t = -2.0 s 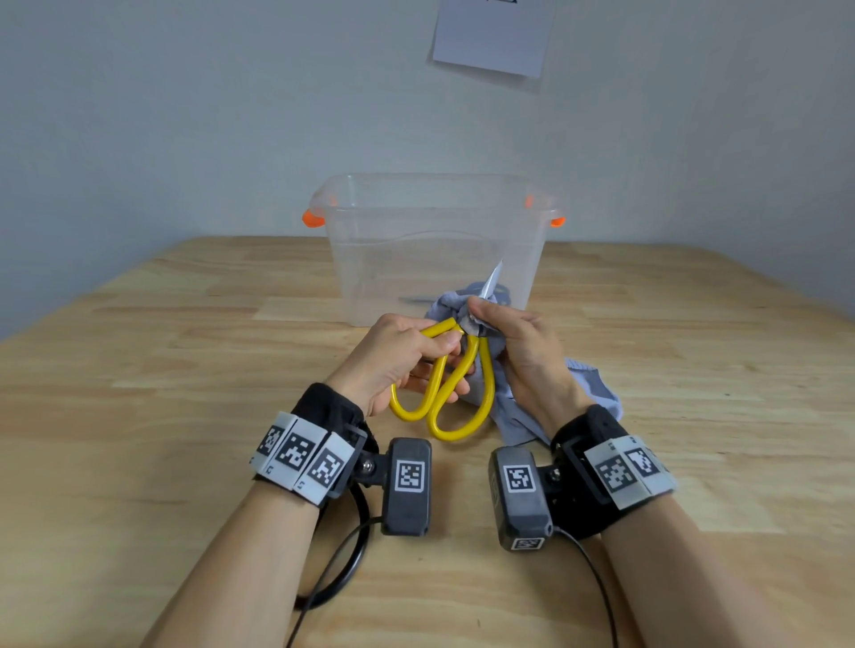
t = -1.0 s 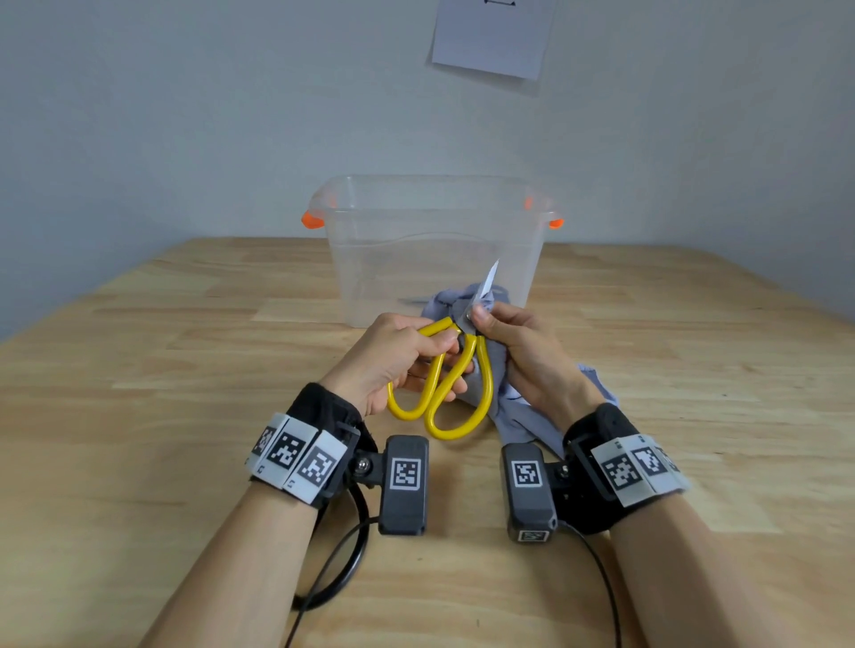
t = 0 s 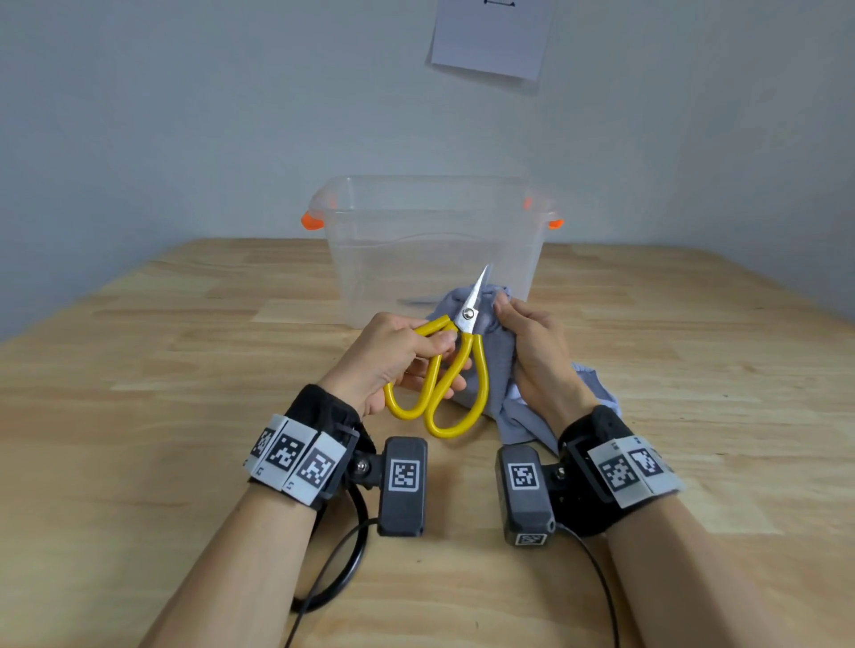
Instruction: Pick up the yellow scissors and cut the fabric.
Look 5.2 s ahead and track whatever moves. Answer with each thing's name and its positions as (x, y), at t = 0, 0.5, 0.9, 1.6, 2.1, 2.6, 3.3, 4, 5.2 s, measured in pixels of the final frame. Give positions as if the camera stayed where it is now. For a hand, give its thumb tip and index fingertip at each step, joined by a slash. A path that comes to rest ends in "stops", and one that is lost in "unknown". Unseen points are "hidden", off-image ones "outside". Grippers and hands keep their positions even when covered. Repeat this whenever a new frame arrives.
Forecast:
grey-blue fabric: (512, 377) (516, 387) (514, 385) (515, 394) (519, 381) (520, 390) (523, 373) (521, 374) (526, 381)
right hand: (496, 296)/(472, 310) (480, 315)/(482, 317) (480, 310)/(476, 306) (466, 306)/(456, 343) (475, 294)/(468, 338) (467, 313)/(460, 337) (468, 300)/(465, 330) (478, 302)/(443, 336) (468, 314)/(459, 338)

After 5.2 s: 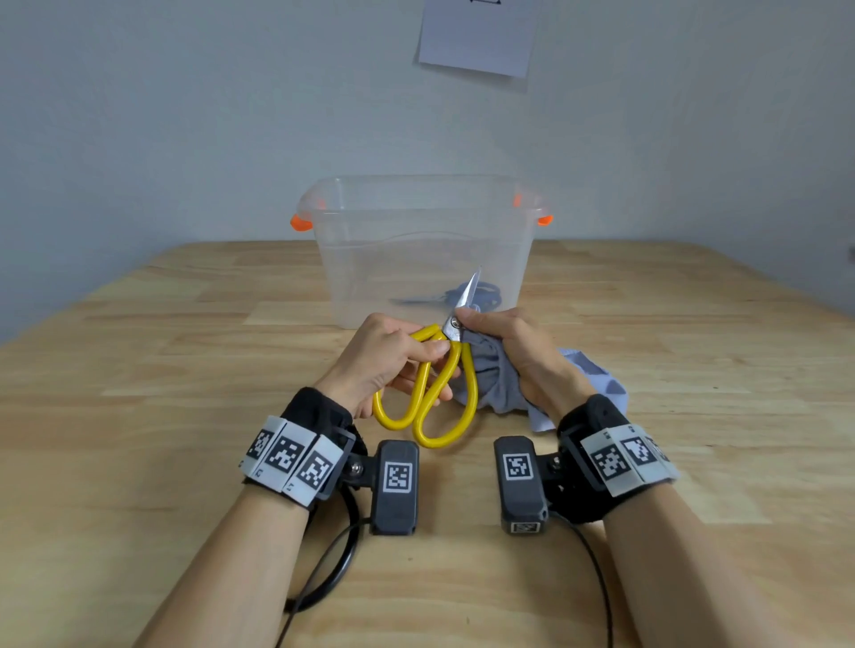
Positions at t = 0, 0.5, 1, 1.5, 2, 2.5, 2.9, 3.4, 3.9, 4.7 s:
yellow-handled scissors: (441, 361) (446, 362) (444, 366) (447, 361) (460, 374) (455, 372) (448, 380) (445, 379) (440, 388) (433, 381)
left hand: (445, 350)/(448, 362) (452, 350)/(452, 366) (447, 352)/(454, 364) (481, 373)/(464, 362) (498, 382)/(474, 376) (487, 372)/(469, 375) (488, 385)/(462, 384) (482, 381)/(450, 384) (476, 379)/(436, 389) (470, 365)/(433, 379)
right hand: (456, 312)/(448, 336) (464, 298)/(456, 331) (465, 300)/(452, 331) (465, 310)/(452, 336) (472, 311)/(469, 334) (471, 312)/(466, 332) (475, 310)/(473, 333) (472, 320)/(471, 341) (470, 307)/(468, 341) (487, 300)/(477, 332)

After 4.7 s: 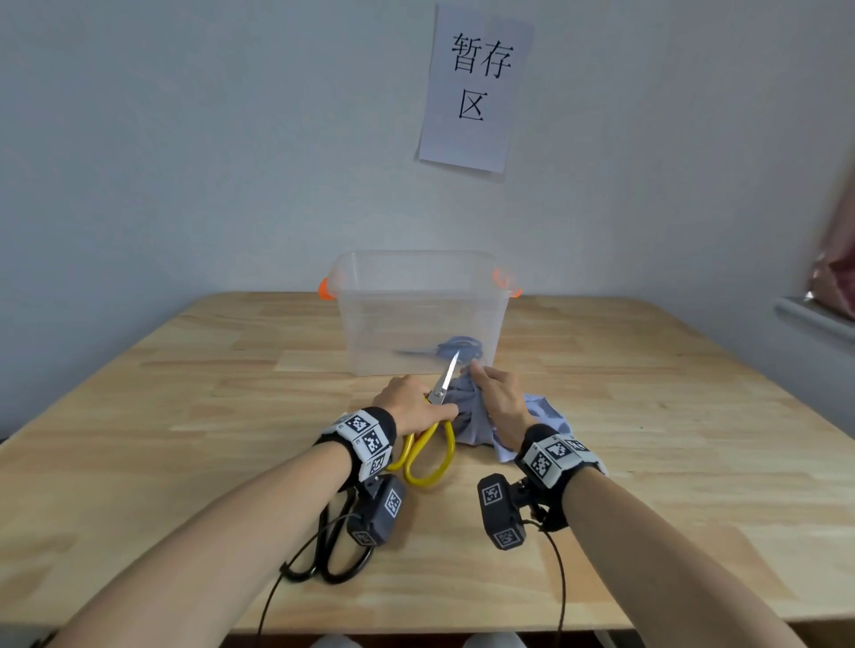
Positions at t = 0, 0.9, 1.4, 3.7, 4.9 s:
grey-blue fabric: (488, 415) (490, 426) (471, 400) (466, 391) (491, 423)
left hand: (456, 410)/(430, 420) (451, 413)/(424, 423) (461, 421)/(432, 428) (468, 424)/(436, 432) (475, 425)/(447, 430)
right hand: (470, 361)/(462, 385) (478, 392)/(480, 409) (483, 373)/(459, 380) (469, 365)/(473, 382) (469, 387)/(450, 391)

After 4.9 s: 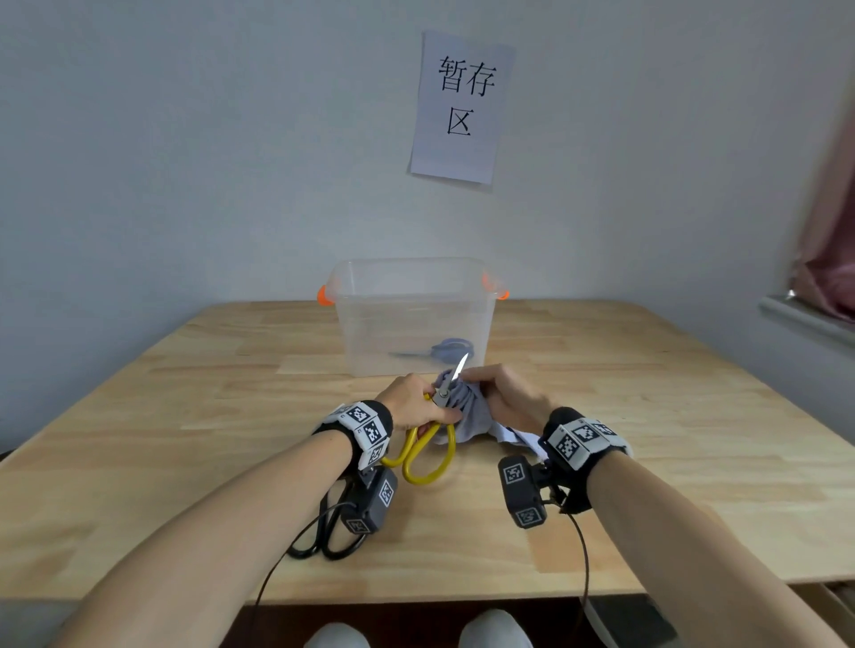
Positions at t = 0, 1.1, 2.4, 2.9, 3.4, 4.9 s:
yellow-handled scissors: (432, 422) (431, 432) (421, 428) (430, 435) (420, 427) (437, 398)
grey-blue fabric: (478, 413) (473, 415) (470, 422) (475, 418) (471, 409) (488, 436)
left hand: (463, 415)/(438, 421) (455, 434)/(432, 428) (444, 428)/(427, 430) (453, 435)/(430, 429) (444, 420)/(422, 426) (458, 377)/(444, 395)
right hand: (457, 380)/(440, 384) (464, 380)/(461, 384) (451, 388)/(439, 394) (462, 385)/(456, 390) (467, 379)/(459, 386) (471, 390)/(447, 409)

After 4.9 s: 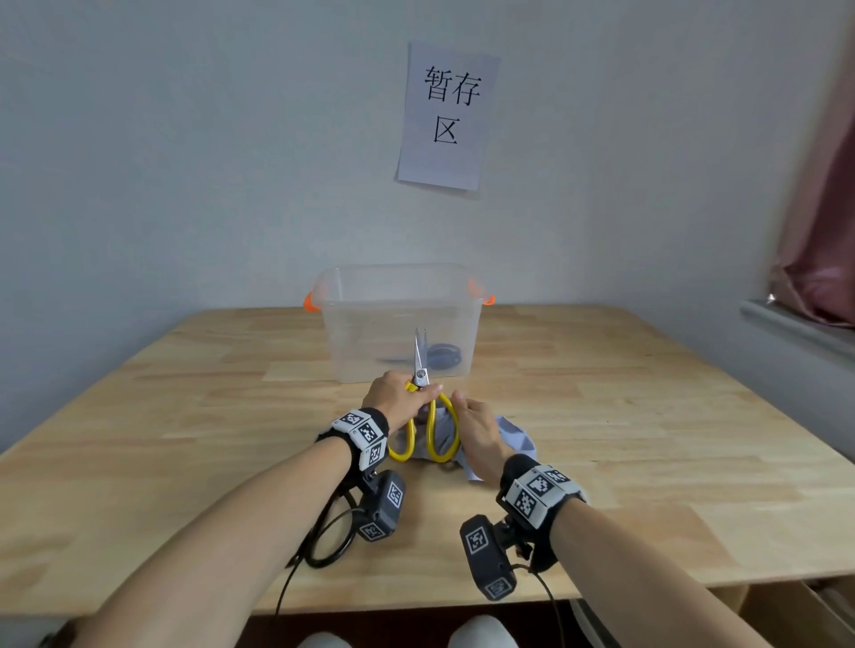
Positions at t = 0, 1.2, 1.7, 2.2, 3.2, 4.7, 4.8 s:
yellow-handled scissors: (422, 404) (422, 415) (430, 417) (432, 418) (433, 421) stops
grey-blue fabric: (473, 441) (470, 421) (468, 416) (467, 424) (463, 430) (471, 433) (470, 433)
left hand: (443, 382)/(429, 400) (452, 410)/(398, 416) (459, 417)/(405, 415) (461, 416)/(408, 413) (461, 419)/(416, 415) stops
right hand: (456, 395)/(432, 414) (459, 401)/(475, 417) (457, 380)/(445, 394) (446, 391)/(445, 403) (444, 395)/(449, 411) (443, 398)/(437, 409) (443, 401)/(431, 408)

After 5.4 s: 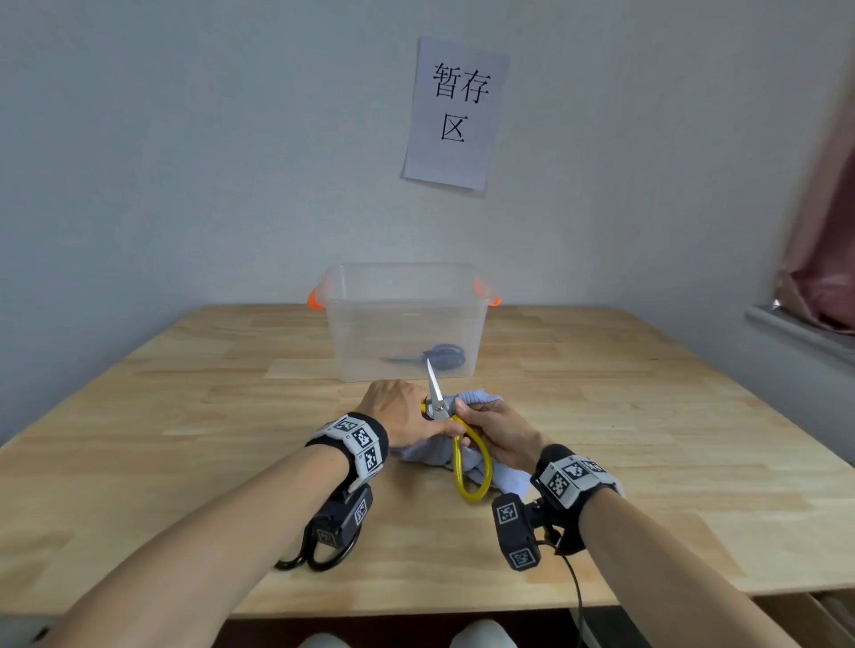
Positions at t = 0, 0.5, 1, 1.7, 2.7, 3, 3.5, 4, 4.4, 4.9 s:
grey-blue fabric: (469, 442) (467, 440) (463, 437) (463, 433) (473, 422) (466, 431) (473, 428) stops
left hand: (463, 426)/(414, 420) (461, 423)/(411, 419) (456, 425)/(410, 423) (461, 425)/(417, 422) (450, 420)/(415, 424) (450, 420)/(411, 427) (458, 422)/(420, 423) (449, 425)/(417, 425) (453, 422)/(419, 421) (443, 424)/(412, 422)
right hand: (454, 401)/(444, 418) (454, 403)/(453, 417) (441, 404)/(450, 415) (439, 398)/(441, 424) (453, 389)/(448, 400) stops

